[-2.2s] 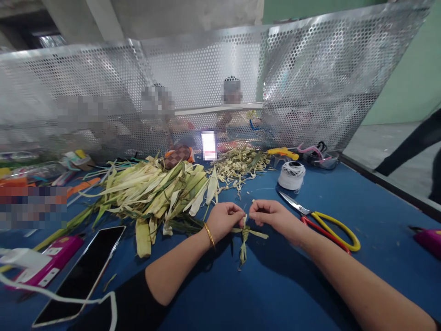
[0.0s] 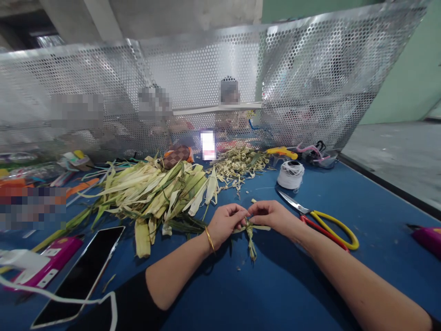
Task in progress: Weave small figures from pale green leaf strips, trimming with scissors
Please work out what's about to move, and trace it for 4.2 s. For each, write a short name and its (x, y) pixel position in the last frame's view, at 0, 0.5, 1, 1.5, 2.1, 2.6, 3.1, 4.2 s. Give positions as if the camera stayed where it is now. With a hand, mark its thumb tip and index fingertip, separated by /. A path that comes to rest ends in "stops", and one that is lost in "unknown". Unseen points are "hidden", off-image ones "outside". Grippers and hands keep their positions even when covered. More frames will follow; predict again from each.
left hand: (251, 212)/(248, 218) (251, 212)/(248, 217) (252, 214)/(249, 218) (250, 216)/(248, 216) (246, 221)/(247, 220) (238, 218)/(245, 219) (239, 214)/(245, 215) (248, 214)/(245, 215)
right hand: (247, 222)/(247, 219) (249, 217)/(254, 220) (244, 223)/(249, 223) (249, 223)/(255, 225) (250, 224)/(244, 219) (249, 227)/(246, 222) (248, 218)/(246, 217) (247, 219)/(246, 222)

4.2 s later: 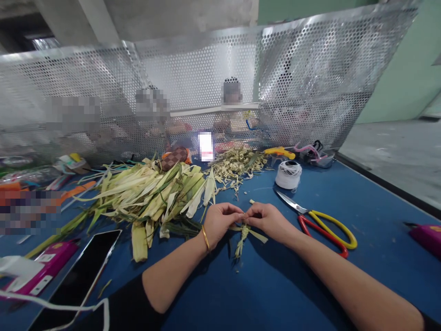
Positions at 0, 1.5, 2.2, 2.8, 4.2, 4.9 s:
small woven leaf figure: (245, 233) (245, 230) (243, 222) (242, 220) (246, 238) (248, 237)
left hand: (246, 215)/(244, 216) (242, 215)/(243, 217) (228, 206)/(228, 211) (230, 203)/(228, 211) (241, 207)/(237, 212) (242, 207)/(239, 212)
right hand: (245, 220)/(245, 223) (247, 218)/(250, 215) (262, 221)/(261, 223) (250, 202)/(254, 212) (242, 221)/(237, 220) (239, 215)/(246, 221)

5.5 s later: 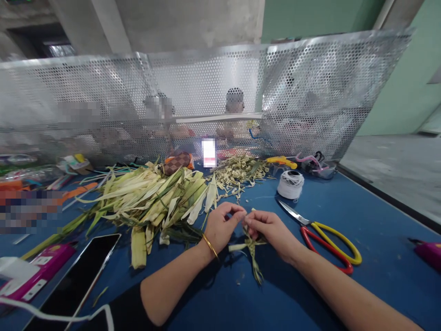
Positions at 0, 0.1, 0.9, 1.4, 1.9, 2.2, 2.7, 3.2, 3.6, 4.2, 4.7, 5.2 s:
small woven leaf figure: (252, 247) (249, 237) (239, 224) (237, 226) (236, 224) (235, 224) (240, 223) (229, 222) (229, 221) (235, 224) stops
red and yellow scissors: (316, 232) (316, 232) (316, 232) (316, 232) (316, 232) (316, 232) (316, 232) (314, 232) (311, 230) (253, 214) (263, 215) (257, 220)
left hand: (243, 210)/(243, 211) (235, 202)/(238, 202) (248, 216)/(248, 220) (247, 215)/(243, 222) (238, 209)/(243, 220) (242, 214)/(240, 220) (241, 212)/(244, 216) (234, 212)/(235, 216) (236, 212)/(237, 216) (239, 214)/(243, 220) (242, 217)/(243, 222) (242, 216)/(245, 222)
right hand: (244, 220)/(247, 227) (250, 212)/(250, 218) (255, 207)/(252, 210) (250, 211)/(249, 219) (252, 209)/(251, 217) (250, 212)/(251, 219) (249, 214)/(251, 223) (314, 232)/(313, 230) (335, 247)/(313, 225) (241, 219)/(244, 216) (249, 215)/(251, 206) (242, 229)/(247, 218)

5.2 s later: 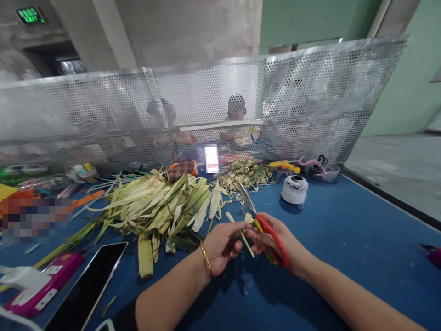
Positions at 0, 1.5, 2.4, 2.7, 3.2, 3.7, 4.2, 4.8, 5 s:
small woven leaf figure: (243, 232) (229, 221) (231, 224) (230, 224) (229, 222) (236, 220) (238, 223) (238, 224) (241, 221)
red and yellow scissors: (263, 229) (280, 241) (278, 243) (274, 242) (271, 245) (280, 228) (279, 242) (278, 242) (281, 224)
left hand: (247, 224)/(251, 230) (229, 214)/(227, 216) (234, 216)/(230, 217) (233, 215)/(229, 217) (231, 214)/(229, 216) (235, 215)/(237, 214) (239, 216)/(243, 219) (241, 216)/(242, 221) (244, 219)/(244, 216)
right hand: (248, 237)/(252, 226) (262, 243)/(271, 250) (257, 245)/(267, 251) (253, 247)/(267, 252) (251, 251)/(269, 256) (265, 226)/(260, 222) (264, 251)/(260, 243) (264, 247)/(264, 243) (262, 232)/(263, 218)

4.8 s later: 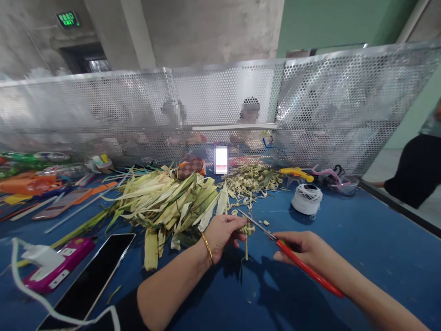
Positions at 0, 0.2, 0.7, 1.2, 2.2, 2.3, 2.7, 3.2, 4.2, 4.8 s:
small woven leaf figure: (246, 228) (249, 225) (256, 234) (264, 242) (240, 223) (240, 223) (239, 225) (241, 224) (250, 227) (257, 229)
red and yellow scissors: (289, 252) (294, 233) (283, 238) (292, 236) (290, 252) (290, 252) (290, 254) (290, 248) (303, 246) (303, 246)
left hand: (250, 219)/(250, 225) (253, 223)/(252, 220) (261, 233)/(252, 224) (266, 237)/(261, 235) (242, 217)/(239, 214) (242, 217)/(239, 214) (241, 217)/(239, 215) (241, 213)/(240, 213) (262, 231)/(254, 223) (268, 232)/(265, 240)
right hand: (272, 255)/(272, 251) (272, 239)/(272, 225) (267, 234)/(266, 227) (271, 232)/(273, 219) (271, 255)/(268, 241) (271, 255)/(268, 241) (272, 256)/(269, 243) (274, 247)/(274, 241) (251, 225)/(255, 227) (262, 214)/(264, 228)

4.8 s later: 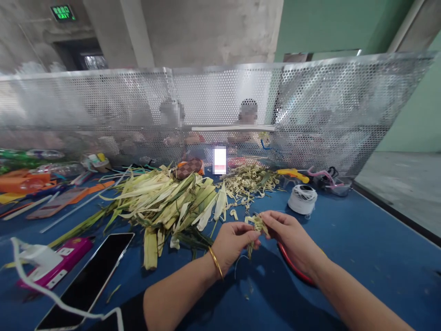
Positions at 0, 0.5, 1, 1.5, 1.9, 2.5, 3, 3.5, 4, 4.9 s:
small woven leaf figure: (256, 227) (256, 228) (257, 227) (250, 225) (247, 228) (247, 226) (246, 223) (252, 229) stops
left hand: (267, 230)/(263, 238) (266, 231)/(263, 240) (267, 231)/(260, 238) (258, 224)/(254, 225) (253, 221)/(248, 224) (254, 225)/(248, 227) (255, 229)/(248, 231) (258, 238)/(255, 235) (266, 235)/(260, 238) (265, 234)/(259, 239)
right hand: (260, 213)/(262, 226) (256, 224)/(265, 235) (260, 217)/(265, 231) (248, 235)/(247, 237) (247, 242)/(250, 244) (246, 237)/(253, 247) (252, 234)/(259, 244) (257, 224)/(254, 222) (255, 226)/(260, 233) (254, 223)/(259, 233)

